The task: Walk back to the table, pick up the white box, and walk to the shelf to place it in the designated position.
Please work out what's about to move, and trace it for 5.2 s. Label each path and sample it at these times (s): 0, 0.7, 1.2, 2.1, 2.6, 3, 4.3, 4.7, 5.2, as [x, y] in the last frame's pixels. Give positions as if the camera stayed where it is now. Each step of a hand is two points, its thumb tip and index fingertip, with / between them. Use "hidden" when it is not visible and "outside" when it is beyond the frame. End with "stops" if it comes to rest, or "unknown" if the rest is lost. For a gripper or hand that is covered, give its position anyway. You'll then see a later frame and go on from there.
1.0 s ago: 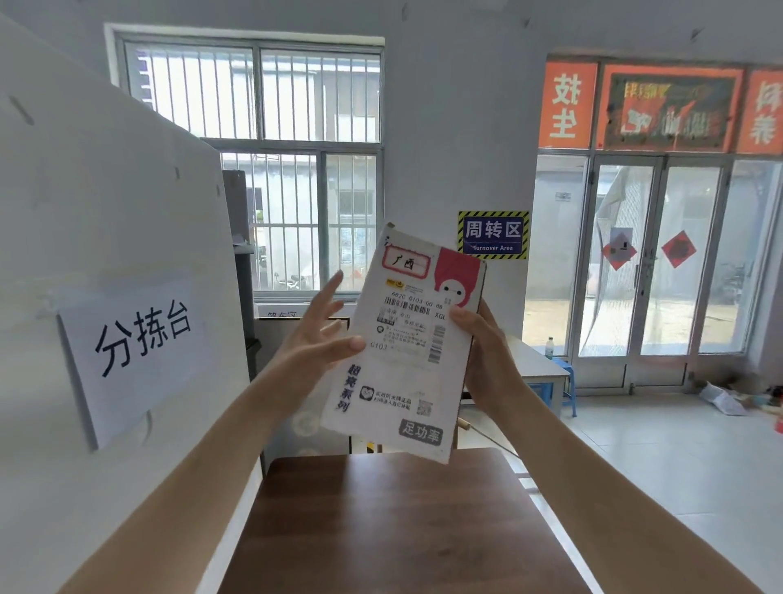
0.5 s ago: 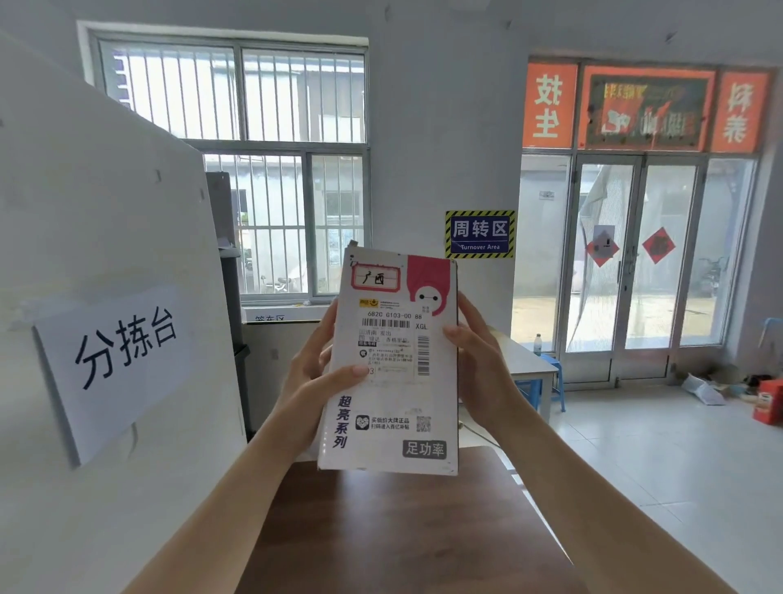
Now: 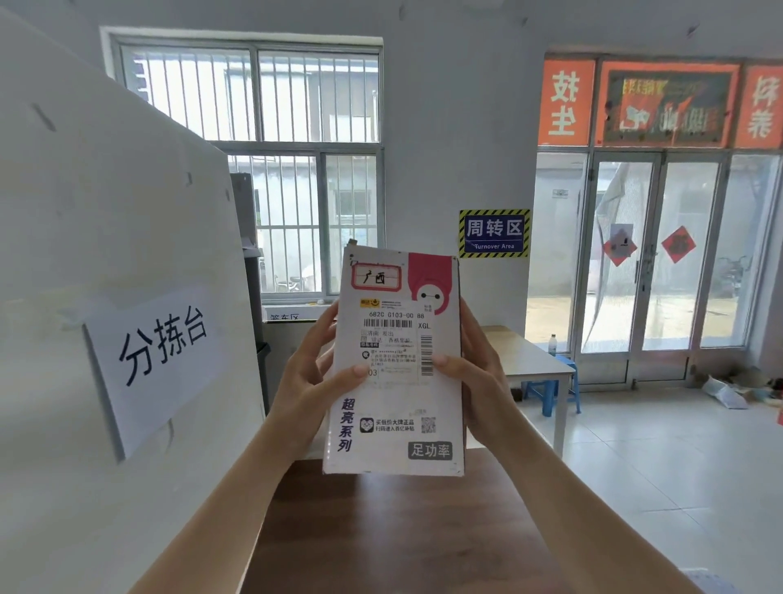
white box with pink cartoon and shipping label: [396, 360] [310, 377] hidden hidden hidden hidden hidden hidden hidden
left hand: [367, 371]/[347, 301] [263, 395]/[239, 318] unknown
right hand: [427, 360]/[440, 290] [342, 370]/[338, 295] outside unknown

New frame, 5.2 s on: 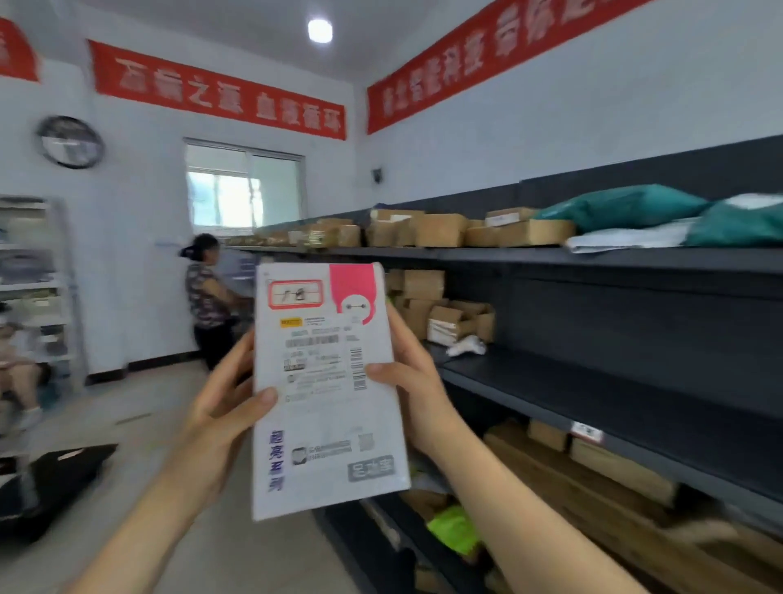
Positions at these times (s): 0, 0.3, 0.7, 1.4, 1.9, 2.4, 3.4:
white box with pink cartoon and shipping label: [327, 385] [415, 363] [430, 356] [422, 389] [513, 377] [544, 346] [619, 364]
left hand: [284, 403]/[269, 332] [374, 363]/[381, 317] [387, 354]/[411, 313] [377, 378]/[422, 337] [477, 365]/[498, 333] [516, 334]/[534, 313] [595, 334]/[611, 343]
right hand: [361, 369]/[360, 306] [444, 354]/[458, 303] [460, 349]/[481, 304] [430, 392]/[475, 342] [528, 370]/[549, 339] [558, 336]/[572, 318] [640, 342]/[642, 348]

